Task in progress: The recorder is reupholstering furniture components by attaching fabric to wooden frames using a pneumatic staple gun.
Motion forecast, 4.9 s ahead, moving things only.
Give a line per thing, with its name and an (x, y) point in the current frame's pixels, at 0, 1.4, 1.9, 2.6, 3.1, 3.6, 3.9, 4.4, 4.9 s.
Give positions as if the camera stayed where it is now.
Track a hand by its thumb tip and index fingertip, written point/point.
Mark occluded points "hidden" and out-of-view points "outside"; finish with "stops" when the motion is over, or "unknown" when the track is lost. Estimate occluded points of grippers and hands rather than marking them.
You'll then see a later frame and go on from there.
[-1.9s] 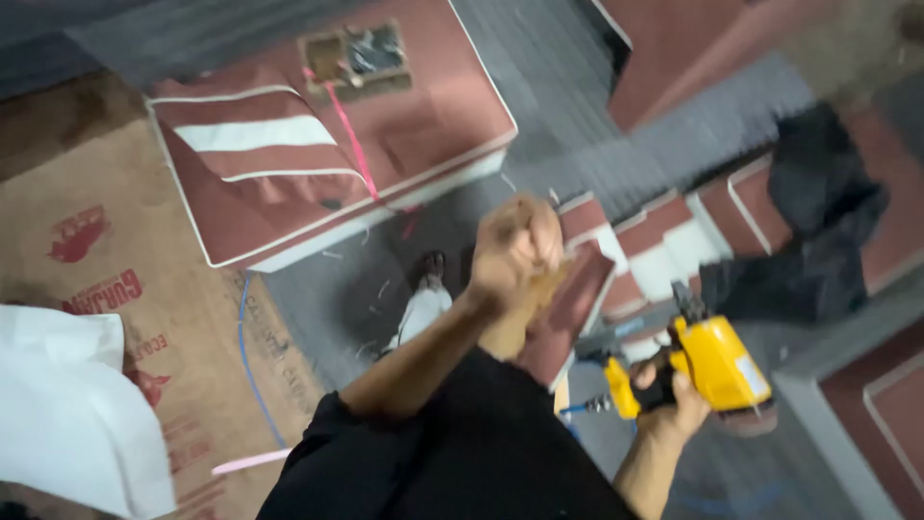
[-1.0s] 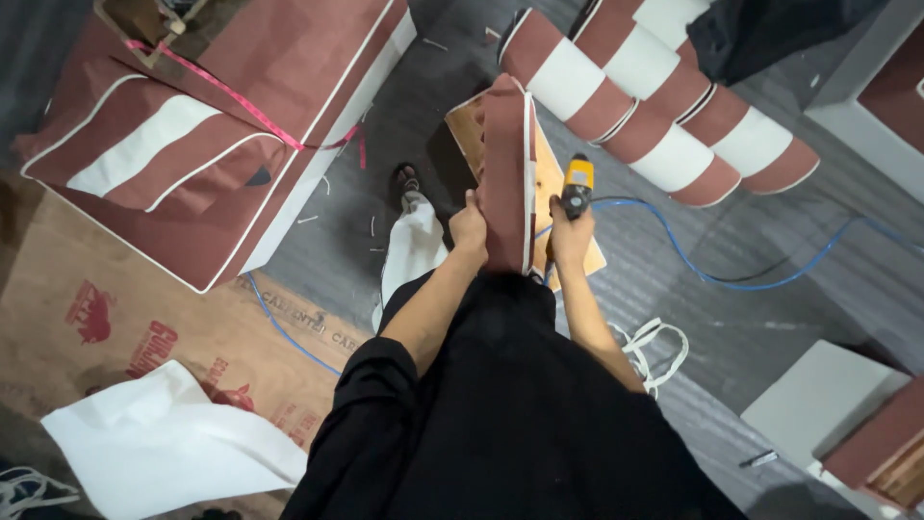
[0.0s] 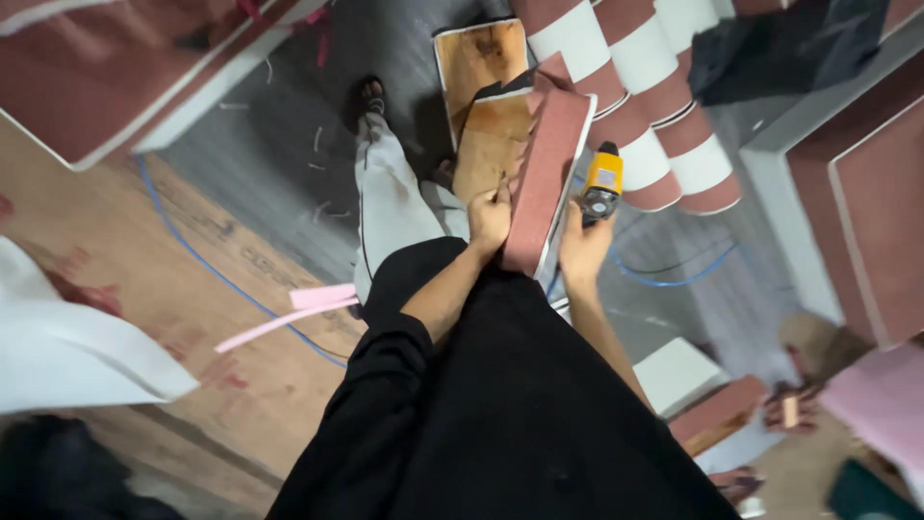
yellow pneumatic staple gun: (602, 183) (571, 209) (641, 238) (608, 219) (544, 161) (548, 160) (598, 244) (515, 244) (520, 238)
wooden panel with red and white striped fabric: (531, 173) (522, 157) (528, 156) (526, 166) (521, 140) (514, 141) (518, 152) (505, 154) (451, 149)
left hand: (505, 181)/(507, 204) (545, 191)/(539, 182) (514, 135)/(508, 154) (507, 137)/(507, 161) (545, 158)/(529, 137) (519, 139)/(515, 135) (508, 121)/(476, 94) (418, 129)/(392, 94) (369, 150)/(345, 104)
right hand: (577, 200)/(593, 194) (499, 249)/(522, 231) (633, 243)/(626, 250) (613, 244)/(636, 209) (494, 178)/(532, 168) (515, 186)/(529, 160) (579, 241)/(595, 242) (520, 256)/(540, 243) unknown

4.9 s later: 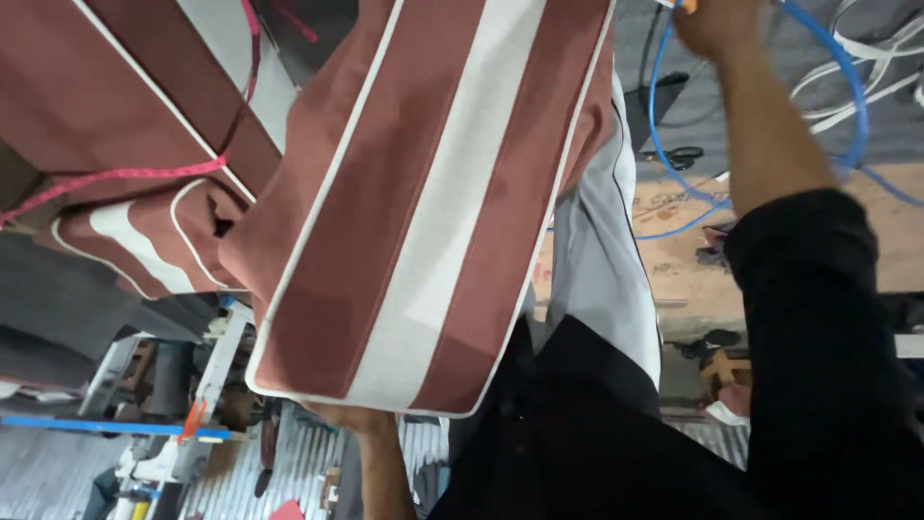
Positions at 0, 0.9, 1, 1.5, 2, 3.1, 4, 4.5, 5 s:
yellow pneumatic staple gun: (716, 72) (735, 4) stops
wooden panel with red and white striped fabric: (448, 195) (446, 94) (467, 84) (588, 56) (426, 265) (429, 336) (446, 222) (438, 182) (422, 173)
left hand: (366, 360)/(305, 373) (275, 307)/(283, 276) (287, 276)/(300, 245) (309, 189)/(324, 110) (271, 281)/(370, 185) (320, 341)/(354, 253) (365, 237)/(369, 152) (342, 289)/(322, 217) (392, 340)/(328, 266)

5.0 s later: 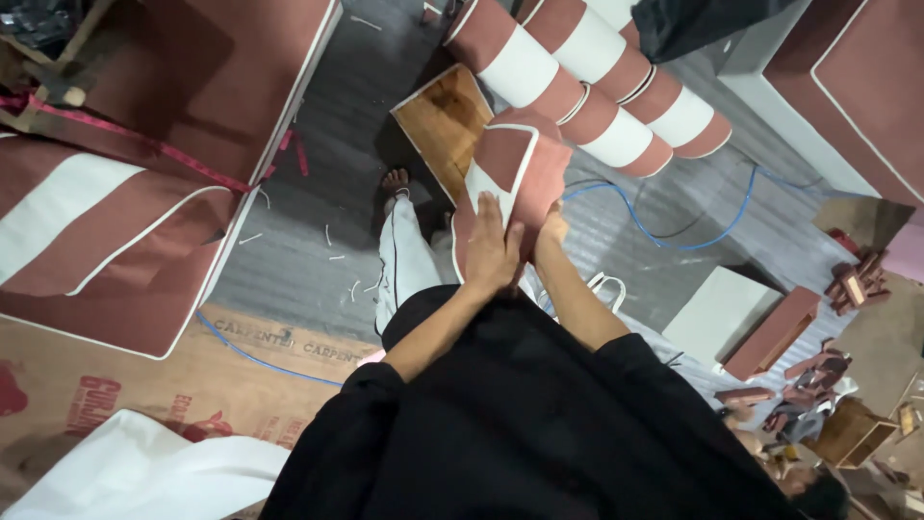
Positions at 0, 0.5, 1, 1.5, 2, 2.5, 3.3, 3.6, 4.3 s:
yellow pneumatic staple gun: (546, 256) (546, 256) (546, 256) (514, 239) (532, 257) (519, 225) (570, 188) (577, 192) (589, 186)
wooden panel with red and white striped fabric: (510, 195) (513, 192) (513, 200) (413, 189) (521, 174) (489, 171) (533, 257) (533, 265) (551, 244)
left hand: (519, 227)/(490, 194) (525, 243)/(487, 201) (492, 236)/(473, 202) (446, 232)/(412, 218) (496, 202)/(475, 162) (475, 217)/(447, 166) (545, 288)/(497, 230) (554, 290)/(515, 241) (543, 246)/(530, 215)
right hand: (560, 197)/(535, 203) (536, 195)/(509, 219) (500, 276)/(499, 277) (515, 247)/(524, 239) (523, 265)/(531, 245) (512, 243)/(511, 227) (567, 242)/(583, 196) (557, 245)/(564, 210) (581, 240)/(560, 244)

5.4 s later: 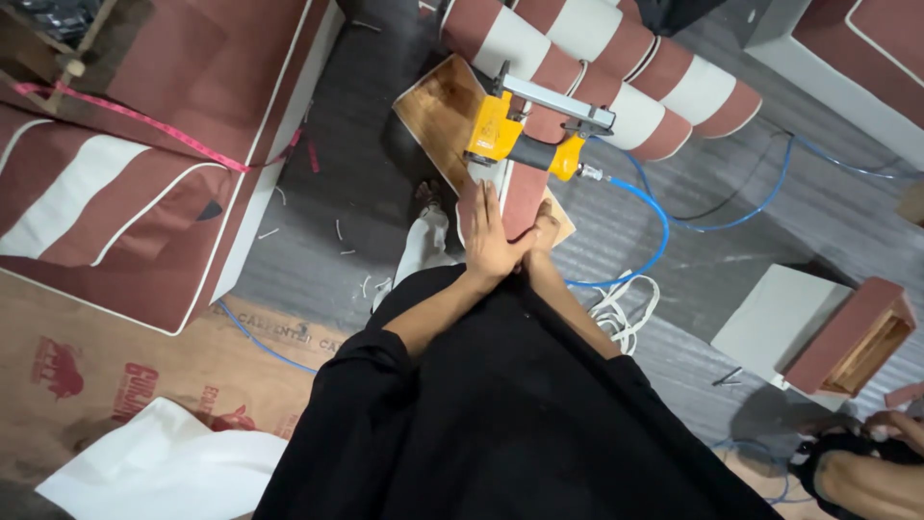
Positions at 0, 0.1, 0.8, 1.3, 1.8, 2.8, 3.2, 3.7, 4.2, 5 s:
yellow pneumatic staple gun: (531, 136) (531, 136) (473, 126) (529, 223) (519, 224) (521, 212) (442, 252) (445, 239) (447, 175) (447, 175)
wooden panel with red and white striped fabric: (511, 199) (507, 200) (466, 201) (494, 166) (517, 170) (476, 191) (482, 174) (485, 166) (513, 148) (487, 149)
left hand: (537, 235)/(486, 184) (531, 235)/(485, 187) (492, 218)/(452, 182) (481, 211)/(436, 181) (473, 213)/(428, 177) (414, 198)/(444, 199) (365, 198)/(397, 198) (453, 114)/(453, 106) (505, 63)/(497, 63) (464, 65)/(470, 77)
right hand: (547, 200)/(525, 201) (540, 202)/(519, 208) (487, 147)/(506, 118) (523, 247)/(524, 209) (509, 238)/(509, 217) (517, 242)/(544, 186) (451, 274)/(447, 232) (483, 230)/(487, 220) (588, 93)/(574, 112) (539, 98)/(521, 116)

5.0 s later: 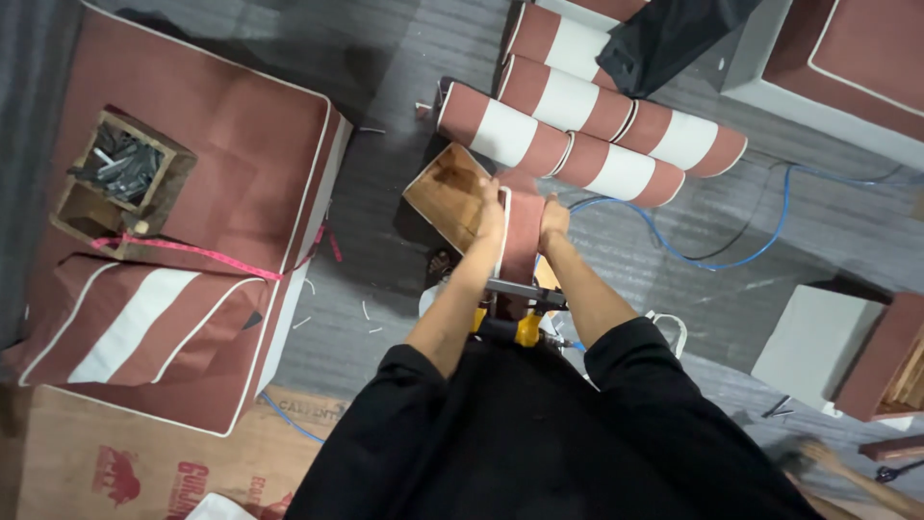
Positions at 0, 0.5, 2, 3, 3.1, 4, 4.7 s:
yellow pneumatic staple gun: (513, 312) (513, 312) (607, 383) (590, 262) (606, 274) (625, 381) (569, 321)
wooden panel with red and white striped fabric: (517, 246) (503, 243) (554, 275) (602, 284) (603, 285) (593, 283) (553, 248)
left hand: (487, 178)/(492, 181) (531, 209)/(474, 181) (505, 209)/(468, 185) (528, 238)/(492, 218) (536, 246)/(501, 226) (537, 300)/(538, 285) (515, 270)/(511, 265)
right hand: (555, 189)/(540, 204) (516, 190)/(532, 201) (567, 402)/(551, 355) (552, 277)/(554, 254) (563, 290)/(574, 268) (613, 371)/(591, 383) (577, 306)/(554, 316)

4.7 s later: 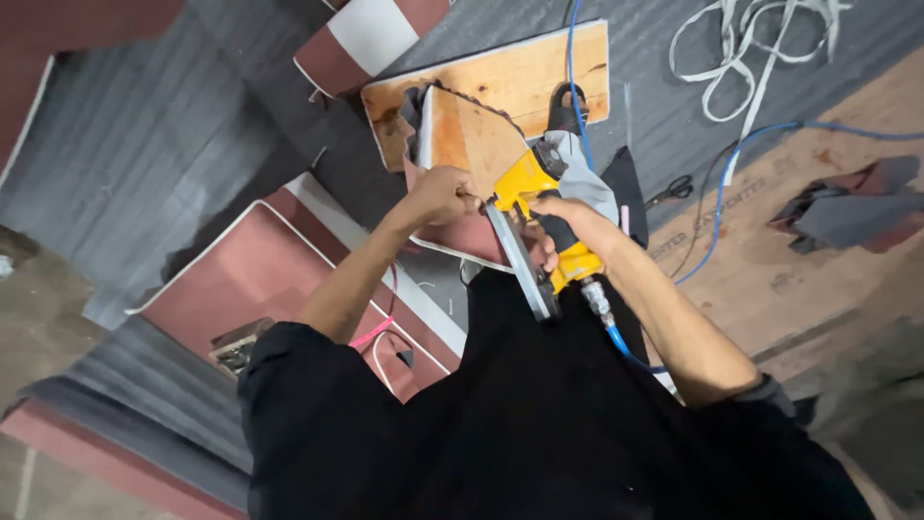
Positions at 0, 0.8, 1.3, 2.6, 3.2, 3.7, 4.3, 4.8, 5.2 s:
yellow pneumatic staple gun: (540, 228) (514, 231) (705, 276) (588, 197) (564, 253) stops
wooden panel with red and white striped fabric: (465, 181) (452, 198) (466, 220) (486, 126) (505, 184) (481, 173) (481, 159) (486, 188) (467, 171)
left hand: (478, 206)/(472, 202) (450, 213)/(453, 213) (390, 223)/(407, 219) (386, 150)/(376, 140) (421, 216)/(421, 164) (396, 187)/(402, 183) (407, 196)/(399, 181) (405, 184)/(411, 190) (397, 161)/(404, 160)
right hand: (536, 203)/(532, 227) (507, 213)/(507, 232) (686, 270)/(687, 281) (576, 182)/(585, 165) (565, 196)/(566, 157) (556, 172)/(544, 149) (570, 147)/(558, 129) (544, 159)/(532, 153) (517, 163)/(510, 161)

